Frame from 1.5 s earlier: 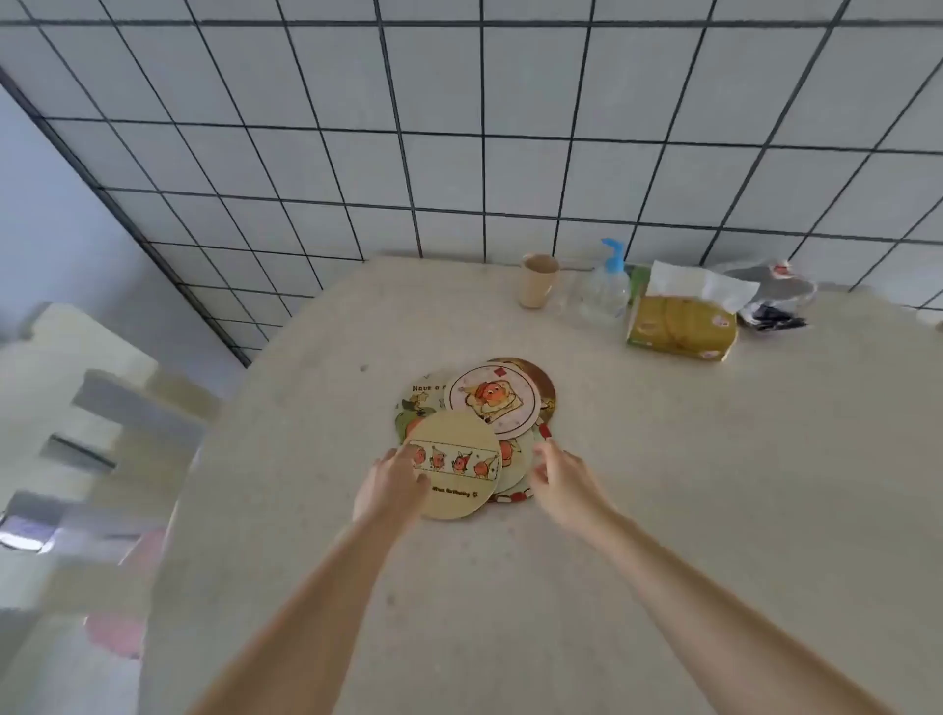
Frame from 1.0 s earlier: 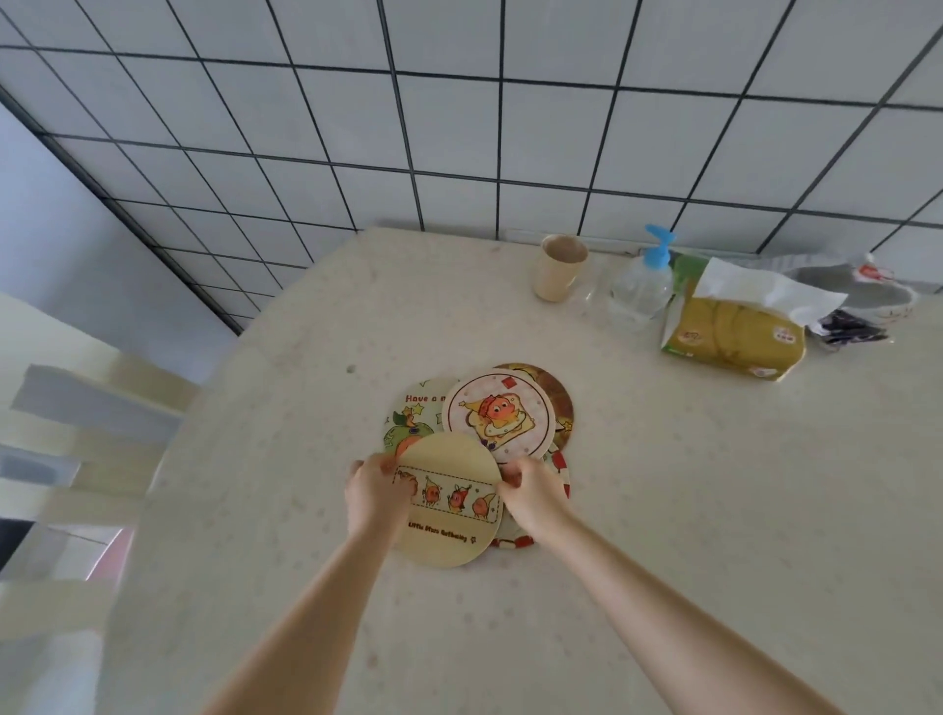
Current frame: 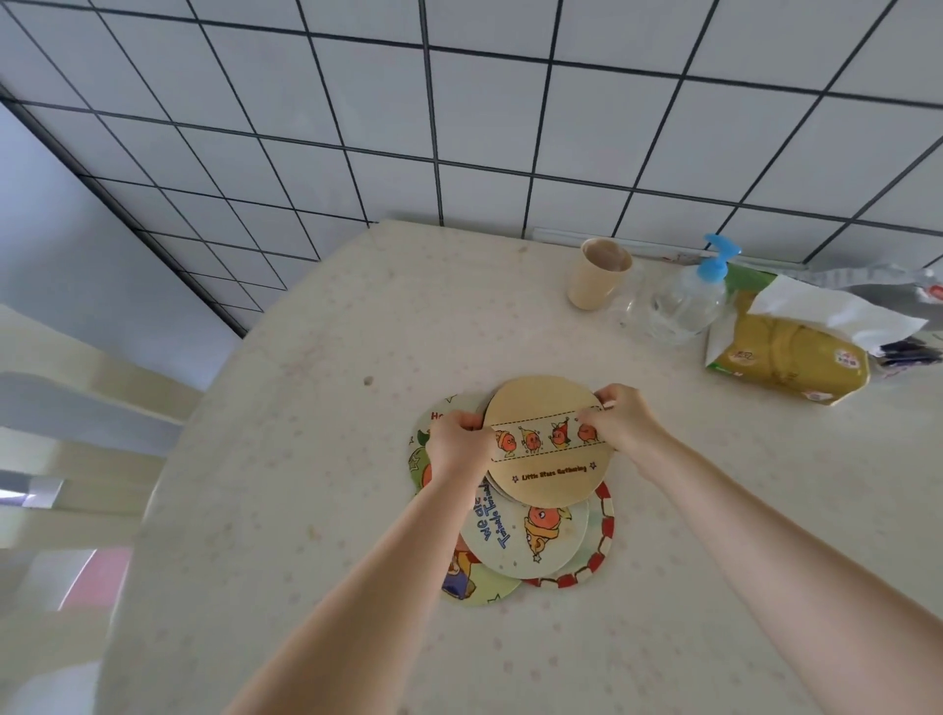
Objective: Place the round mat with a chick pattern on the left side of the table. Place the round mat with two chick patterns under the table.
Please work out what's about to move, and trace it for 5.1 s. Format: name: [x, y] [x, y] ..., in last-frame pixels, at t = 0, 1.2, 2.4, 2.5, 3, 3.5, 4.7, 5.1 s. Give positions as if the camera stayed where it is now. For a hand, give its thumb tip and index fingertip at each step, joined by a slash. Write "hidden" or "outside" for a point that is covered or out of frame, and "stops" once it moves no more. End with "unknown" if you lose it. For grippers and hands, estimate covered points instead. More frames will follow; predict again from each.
tan round mat with a strip of chicks: [547, 439] [360, 358] [300, 570] stops
pale round mat with two chicks: [528, 528] [528, 528] [528, 528] [528, 528] [522, 499] [529, 507] [600, 517] [525, 648]
round mat with red checked border: [592, 543] [592, 543] [592, 543] [592, 543] [592, 543] [580, 568] [563, 600] [445, 651]
left hand: [485, 436]/[492, 424] [308, 377]/[306, 378] [231, 534]/[248, 512] [228, 545]/[256, 521] [402, 494]/[416, 474] [474, 492]/[468, 475] [545, 569]/[539, 554] [446, 710]/[443, 699]
right hand: [578, 410]/[586, 402] [379, 306]/[384, 313] [356, 580]/[361, 559] [383, 573]/[386, 553] [569, 533]/[566, 516] [581, 523]/[576, 520] [671, 521]/[662, 508] outside/[591, 702]

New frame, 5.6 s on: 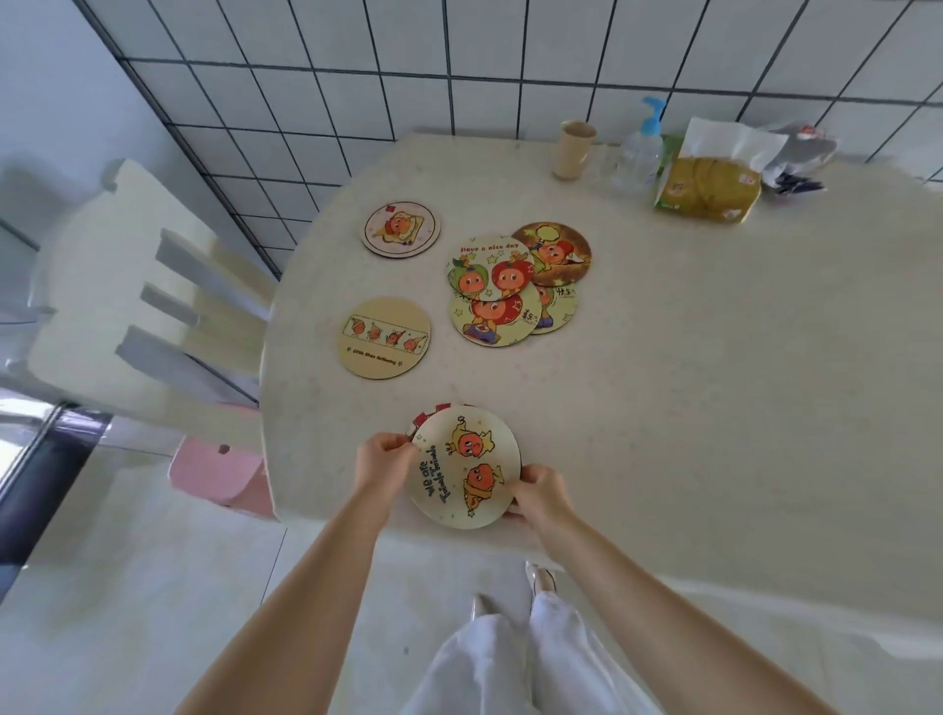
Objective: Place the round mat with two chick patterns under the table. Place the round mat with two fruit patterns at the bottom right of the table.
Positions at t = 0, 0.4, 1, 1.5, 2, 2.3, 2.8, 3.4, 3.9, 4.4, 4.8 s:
pale round mat with two chicks: [463, 466] [552, 480] [646, 488] [602, 487] [599, 478] stops
round mat with red checked border: [433, 416] [462, 456] stops
"Have a nice day" round mat with two fruits: [491, 268] [491, 268] [491, 268] [491, 268] [491, 268] [491, 268] [494, 277] [492, 301] [498, 306] [572, 361] [697, 451]
green round mat with red fruit character: [494, 314] [494, 314] [494, 314] [494, 314] [494, 314] [494, 314] [494, 314] [494, 314] [508, 345] [595, 411] [744, 517]
left hand: [415, 449]/[416, 444] [503, 462]/[502, 453] [608, 506]/[607, 498] [550, 502]/[554, 495] [495, 355]/[500, 344] [453, 288]/[445, 280] [458, 260]/[451, 260] [454, 300]/[453, 297] [461, 306]/[456, 301] [545, 373]/[538, 375] [691, 482]/[677, 485]
right hand: [506, 491]/[495, 483] [610, 498]/[594, 485] [721, 484]/[699, 463] [678, 463]/[664, 461] [609, 326]/[602, 328] [547, 276]/[541, 281] [523, 247]/[529, 259] [527, 269]/[528, 285] [530, 272]/[526, 279] [616, 321]/[610, 327] [765, 413]/[760, 421]

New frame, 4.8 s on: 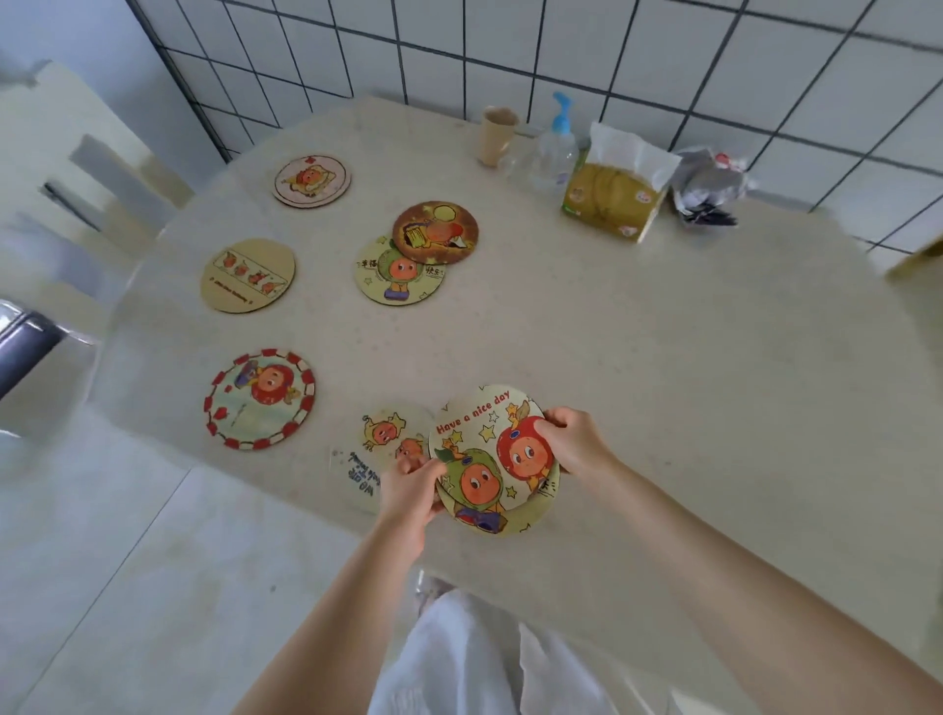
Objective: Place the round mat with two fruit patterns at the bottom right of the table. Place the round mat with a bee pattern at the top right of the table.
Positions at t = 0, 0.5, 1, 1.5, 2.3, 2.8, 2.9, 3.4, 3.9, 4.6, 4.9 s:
"Have a nice day" round mat with two fruits: [495, 450] [534, 493] [553, 491] [672, 559] [700, 584] [680, 574] stops
green round mat with red fruit character: [498, 519] [540, 563] [545, 560] [545, 505] stops
brown round mat with bee character: [435, 233] [435, 233] [435, 233] [435, 233] [435, 233] [435, 233] [435, 233] [435, 232] [435, 239] [402, 267] [402, 265]
green round mat with green fruit character: [399, 271] [399, 271] [399, 271] [399, 271] [399, 271] [399, 271] [399, 271] [399, 271] [399, 271] [392, 296] [396, 298]
left hand: [445, 468]/[439, 471] [487, 528]/[482, 526] [512, 523]/[506, 519] [620, 546]/[620, 539] [617, 503]/[623, 484] [452, 367]/[458, 358] [419, 336]/[426, 329] [387, 226]/[394, 218] [408, 211]/[406, 211] [364, 257]/[367, 257] [359, 250]/[362, 248]
right hand: [534, 420]/[530, 427] [577, 463]/[569, 468] [606, 470]/[597, 477] [745, 582]/[732, 575] [775, 575]/[762, 589] [579, 378]/[567, 388] [537, 344]/[528, 352] [468, 246]/[474, 253] [458, 236]/[453, 232] [430, 261]/[430, 259] [429, 254]/[431, 255]

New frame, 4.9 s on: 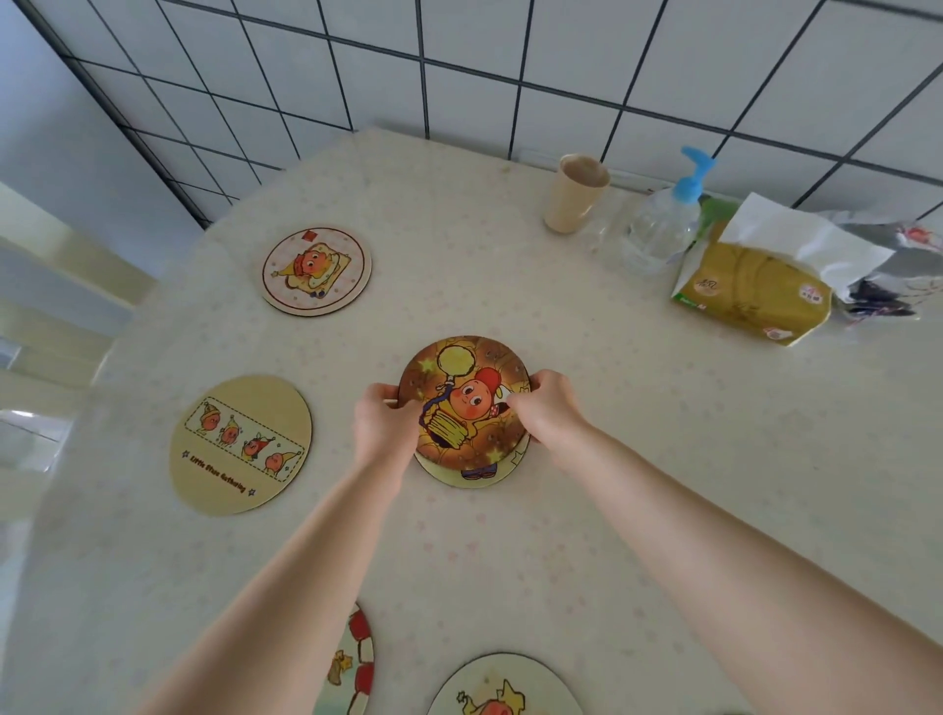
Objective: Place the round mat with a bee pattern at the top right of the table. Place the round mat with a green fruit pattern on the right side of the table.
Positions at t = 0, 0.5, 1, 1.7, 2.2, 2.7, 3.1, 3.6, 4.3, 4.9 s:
brown round mat with bee character: [466, 402] [542, 511] outside outside outside outside outside outside stops
green round mat with green fruit character: [474, 473] [550, 596] outside outside outside outside stops
left hand: [410, 399]/[412, 392] [484, 512]/[486, 503] outside outside outside outside outside outside outside outside
right hand: [513, 396]/[512, 392] [600, 508]/[604, 526] outside outside outside outside outside outside outside outside

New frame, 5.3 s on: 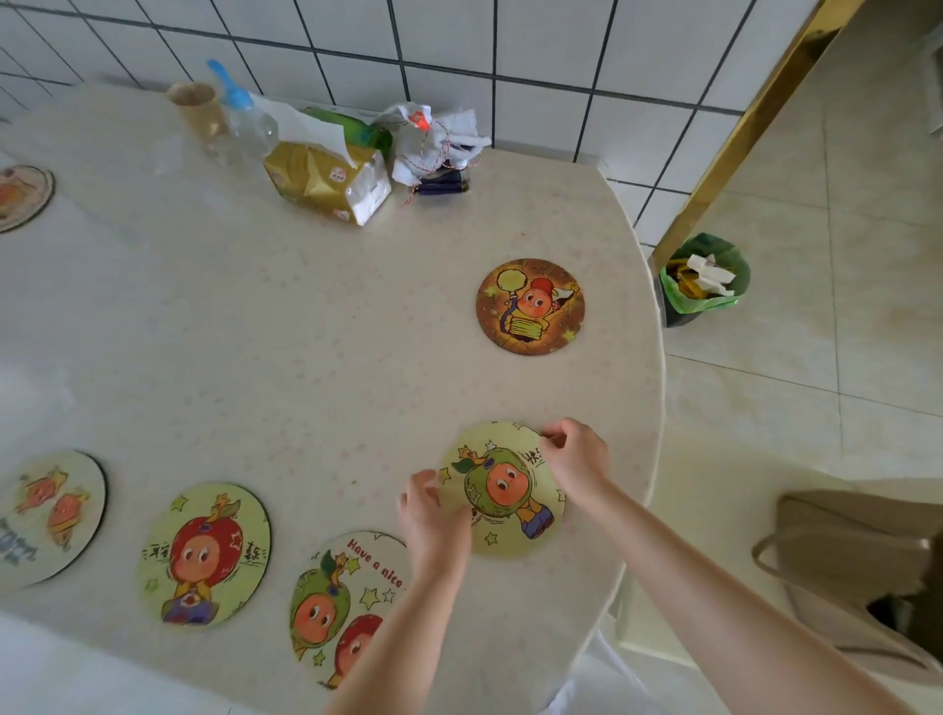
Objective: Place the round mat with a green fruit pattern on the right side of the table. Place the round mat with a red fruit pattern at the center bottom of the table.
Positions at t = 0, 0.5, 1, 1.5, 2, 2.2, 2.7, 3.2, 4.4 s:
pale round mat with two chicks: [44, 519] [44, 519] [44, 519] [44, 519] [44, 519] [44, 519] [44, 519] [44, 519] [52, 536]
"Have a nice day" round mat with two fruits: [351, 606] [351, 606] [351, 606] [373, 604] [374, 601] [376, 600] [370, 610] [387, 611] [387, 611]
green round mat with green fruit character: [501, 488] [496, 466] [483, 467] stops
left hand: [457, 513]/[440, 473] [449, 414]/[471, 397] [430, 424]/[443, 409] [332, 545]/[345, 522] [313, 586]/[322, 538] [305, 590]/[318, 547] [270, 605]/[283, 583] [37, 582]/[38, 561] outside/[3, 491]
right hand: [550, 439]/[545, 431] [548, 495]/[540, 483] [559, 473]/[546, 458] [445, 616]/[444, 595] [418, 646]/[433, 625] [416, 644]/[428, 623] [431, 639]/[436, 614] [260, 593]/[261, 589] [209, 620]/[221, 593]

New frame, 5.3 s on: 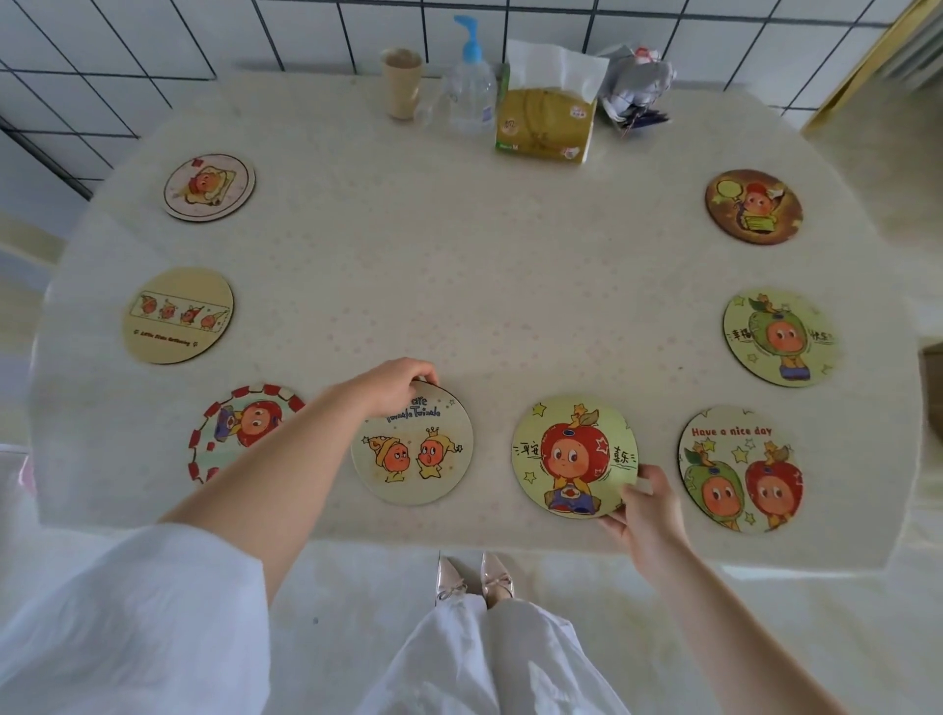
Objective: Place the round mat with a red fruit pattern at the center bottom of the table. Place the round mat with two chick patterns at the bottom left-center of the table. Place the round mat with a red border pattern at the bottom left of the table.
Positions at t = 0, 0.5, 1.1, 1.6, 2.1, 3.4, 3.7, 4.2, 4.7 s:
round mat with red checked border: [240, 432] [240, 432] [278, 443] [281, 444] [272, 444] [256, 448] stops
left hand: [411, 386]/[435, 393] [408, 401]/[425, 373] [255, 413]/[270, 388] [232, 400]/[258, 368] [238, 393]/[253, 376] [155, 440]/[163, 438] [120, 363]/[135, 363] [120, 243]/[132, 233] [173, 198]/[167, 191]
right hand: [626, 492]/[621, 471] [639, 497]/[637, 475] [413, 438]/[407, 424] [258, 503]/[277, 498] [273, 492]/[275, 488] [282, 383]/[274, 383] [260, 346]/[249, 340] [219, 309]/[212, 310] [225, 296]/[212, 283]

